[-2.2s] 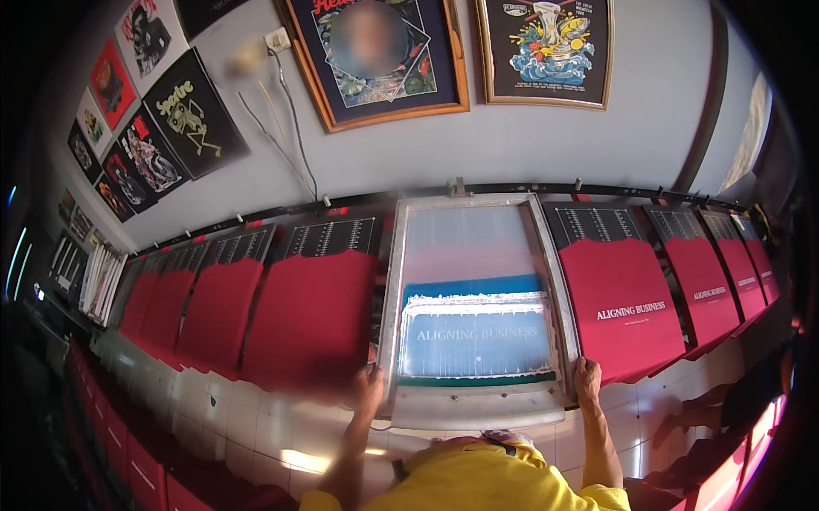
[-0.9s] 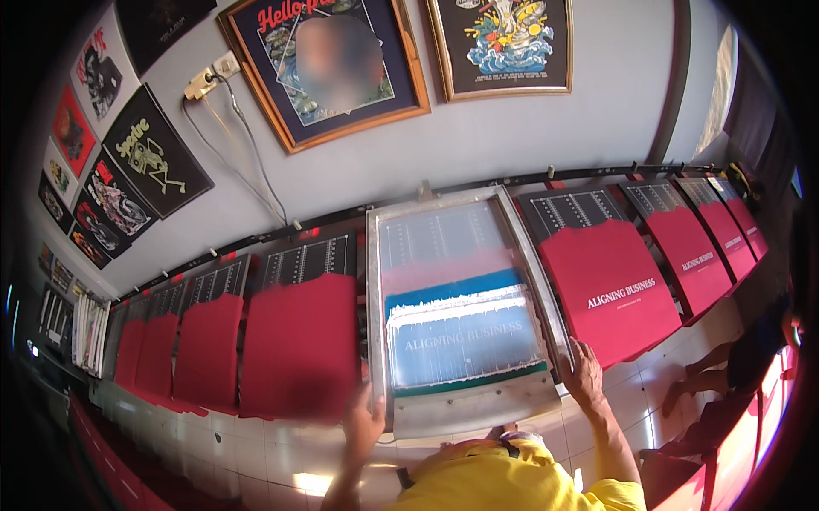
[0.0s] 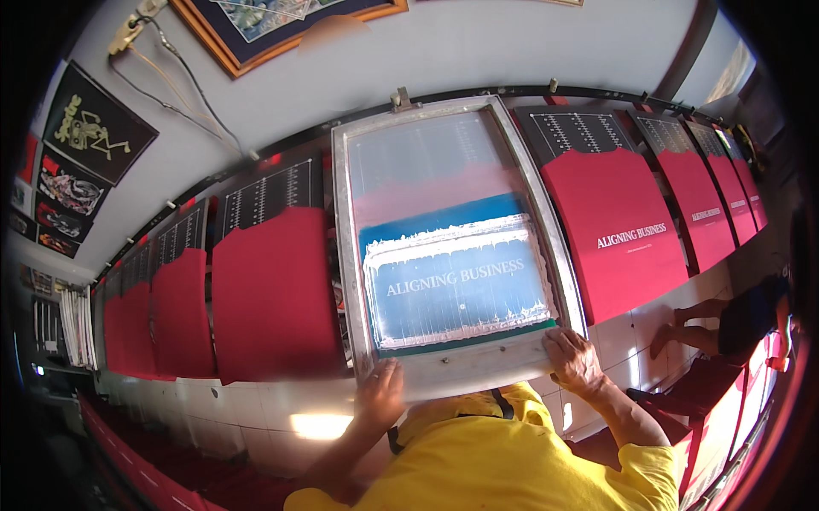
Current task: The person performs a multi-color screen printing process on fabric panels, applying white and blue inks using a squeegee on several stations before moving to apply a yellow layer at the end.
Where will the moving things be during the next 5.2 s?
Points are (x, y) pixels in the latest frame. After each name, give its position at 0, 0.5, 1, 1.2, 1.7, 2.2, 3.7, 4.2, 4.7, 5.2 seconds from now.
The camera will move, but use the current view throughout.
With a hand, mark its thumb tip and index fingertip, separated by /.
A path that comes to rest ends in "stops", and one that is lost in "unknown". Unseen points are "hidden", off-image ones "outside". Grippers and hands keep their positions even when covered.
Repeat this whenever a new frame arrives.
aluminium screen printing frame: (445, 240) (445, 240) (445, 240) (445, 240) (445, 240) (445, 240) (441, 225) (365, 248) (279, 275) (276, 265)
metal squeegee with green blade: (471, 364) (454, 258) (468, 353) (463, 330) (452, 255) (469, 348) (475, 346) (411, 374) (325, 381) (319, 367)
left hand: (389, 383)/(398, 364) (372, 276)/(380, 261) (386, 373)/(395, 356) (380, 350)/(389, 329) (369, 275)/(378, 260) (393, 382)/(398, 356) (360, 336)/(358, 337) (290, 357)/(297, 362) (234, 363)/(241, 366) (229, 349)/(236, 353)
right hand: (554, 357)/(549, 336) (534, 248)/(530, 240) (552, 345)/(546, 327) (546, 319)/(540, 301) (532, 245)/(527, 236) (540, 358)/(543, 335) (578, 276)/(573, 291) (540, 307)/(536, 323) (421, 326)/(428, 328) (413, 318)/(419, 320)

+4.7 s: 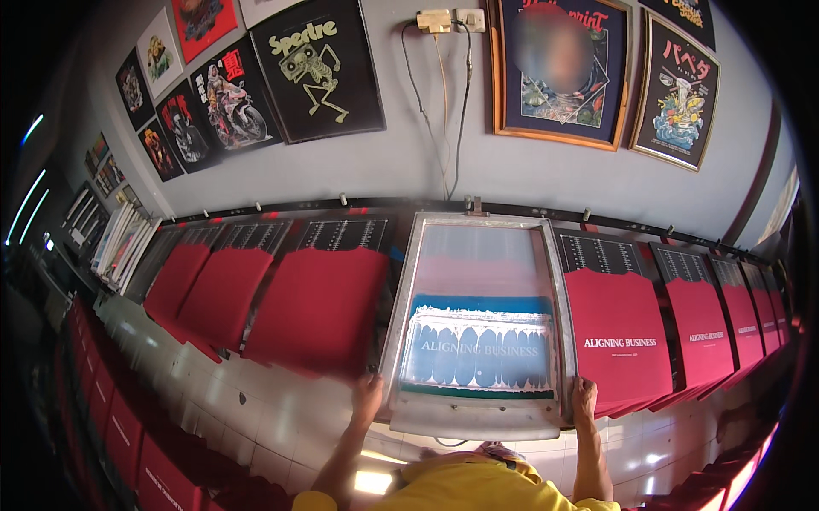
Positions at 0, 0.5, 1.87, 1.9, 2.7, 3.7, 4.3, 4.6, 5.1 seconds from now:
metal squeegee with green blade: (475, 414) (469, 402) (461, 394) (463, 393) (474, 328) (470, 386) (466, 376) (464, 400) (472, 329)
left hand: (381, 375)/(379, 381) (373, 361)/(374, 368) (452, 438)/(458, 439) (455, 436)/(462, 439) (451, 433)/(454, 439) (440, 417)/(445, 409) (400, 369)/(404, 364) (397, 392)/(408, 380) (408, 321)/(416, 315)
right hand: (579, 376)/(577, 381) (570, 372)/(568, 376) (492, 409)/(482, 392) (493, 405)/(485, 391) (491, 331)/(492, 326) (492, 388)/(491, 382) (533, 379)/(530, 377) (530, 407)/(528, 397) (530, 337)/(529, 328)

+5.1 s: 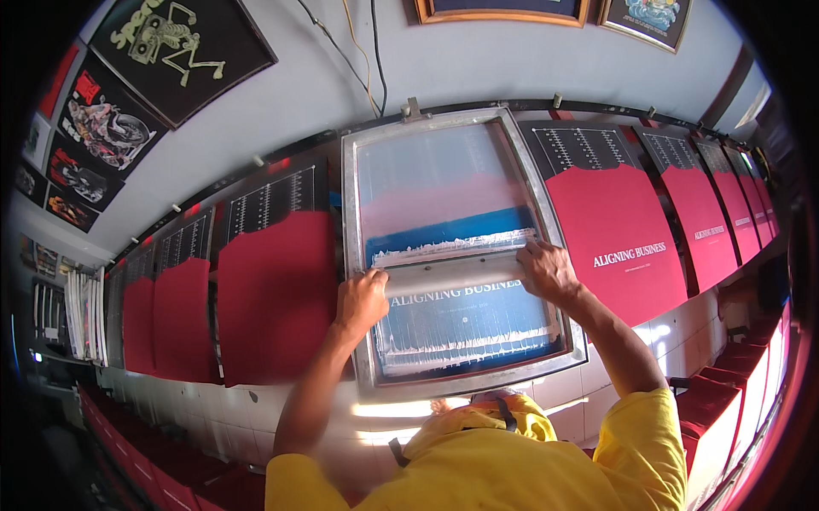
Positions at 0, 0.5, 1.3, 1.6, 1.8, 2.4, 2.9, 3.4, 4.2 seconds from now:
aluminium screen printing frame: (453, 245) (453, 245) (453, 245) (453, 245) (453, 245) (447, 248) (449, 241) (438, 242) (279, 278)
metal squeegee with green blade: (456, 272) (471, 356) (457, 267) (472, 345) (472, 362) (473, 362) (476, 365) (471, 372) (297, 384)
left hand: (376, 289)/(382, 278) (390, 371)/(398, 353) (379, 287)/(385, 278) (392, 360)/(398, 347) (399, 385)/(404, 366) (365, 358)/(353, 343) (360, 336)/(358, 341) (352, 345)/(352, 342) (229, 353)/(234, 361)
right hand: (528, 268)/(525, 259) (552, 343)/(547, 335) (537, 266)/(534, 257) (552, 339)/(549, 333) (539, 373)/(542, 353) (579, 312)/(584, 301) (581, 292)/(578, 291) (589, 291)/(585, 299) (398, 330)/(402, 324)

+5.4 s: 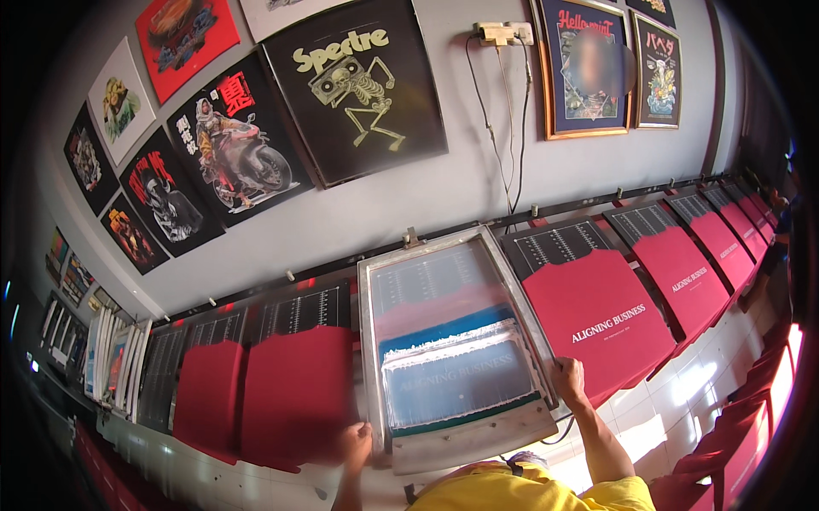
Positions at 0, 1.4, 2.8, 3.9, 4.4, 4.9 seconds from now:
metal squeegee with green blade: (473, 434) (478, 439) (478, 439) (469, 438) (468, 423) (454, 357)
left hand: (369, 423)/(365, 429) (337, 428)/(337, 431) (354, 433)/(354, 439) (441, 481)/(451, 486) (473, 451)/(492, 455) (476, 456)/(479, 466)
right hand: (556, 366)/(558, 371) (537, 366)/(537, 353) (546, 368)/(541, 346) (513, 443)/(493, 430) (497, 419)/(491, 413) (478, 359)/(474, 354)

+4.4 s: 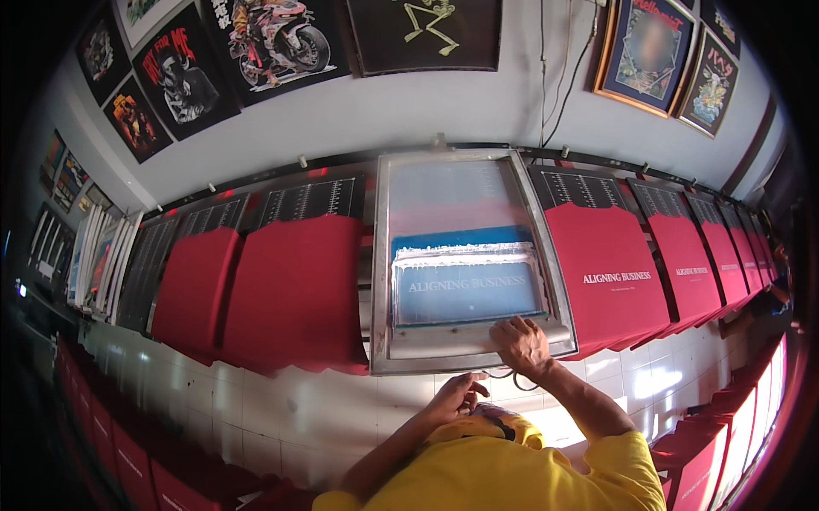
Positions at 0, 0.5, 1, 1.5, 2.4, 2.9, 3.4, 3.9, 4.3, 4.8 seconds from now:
metal squeegee with green blade: (473, 339) (466, 268) (465, 281) (474, 331) (477, 326) (470, 302) (471, 290) (473, 332) (467, 267) (476, 342)
left hand: (470, 371)/(486, 380) (472, 378)/(474, 390) (470, 375)/(475, 385) (468, 377)/(474, 383) (407, 339)/(412, 328) (408, 312)/(412, 306) (404, 301)/(409, 295) (412, 338)/(413, 332) (404, 276)/(411, 272) (411, 349)/(416, 337)
right hand: (502, 341)/(497, 333) (489, 276)/(486, 269) (495, 285)/(492, 275) (500, 331)/(500, 325) (545, 326)/(543, 322) (532, 308)/(530, 298) (535, 293)/(533, 287) (536, 330)/(531, 317) (527, 270)/(522, 261) (540, 338)/(536, 327)

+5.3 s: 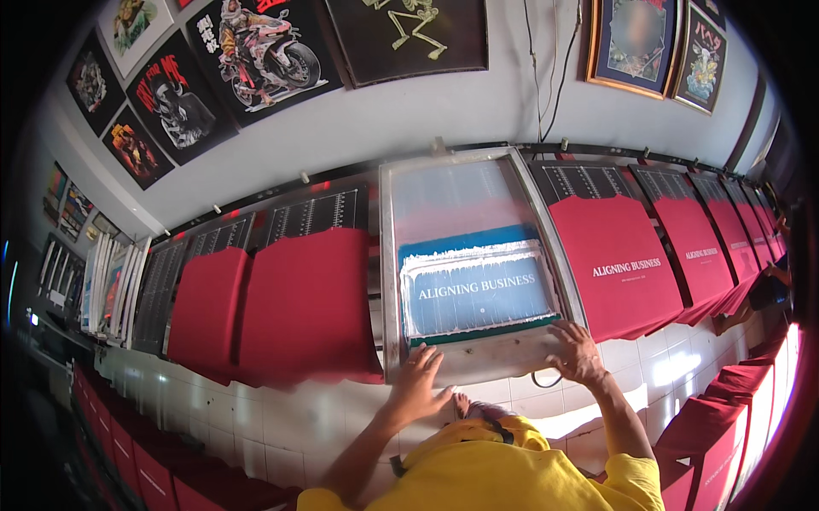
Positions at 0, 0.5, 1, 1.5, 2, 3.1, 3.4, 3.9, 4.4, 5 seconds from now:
aluminium screen printing frame: (471, 255) (468, 254) (467, 254) (374, 276) (309, 277) (317, 274) (313, 272) (304, 278) stops
metal squeegee with green blade: (490, 354) (490, 358) (490, 358) (379, 387) (301, 374) (309, 370) (296, 368) (296, 368) (294, 362) (303, 299)
left hand: (443, 381)/(435, 353) (382, 338)/(381, 335) (380, 331)/(380, 332) (292, 351)/(299, 358) (245, 341)/(251, 350) (252, 336)/(259, 342) (241, 337)/(240, 331) (302, 408)/(309, 412) (314, 392)/(334, 399) (319, 386)/(318, 398)
right hand: (549, 356)/(554, 326) (573, 293)/(571, 279) (604, 287)/(584, 274) (507, 315)/(493, 300) (400, 316)/(397, 303) (385, 322)/(400, 303) (379, 322)/(394, 303) (368, 343)/(372, 322) (325, 371)/(317, 358) (332, 307)/(321, 297)

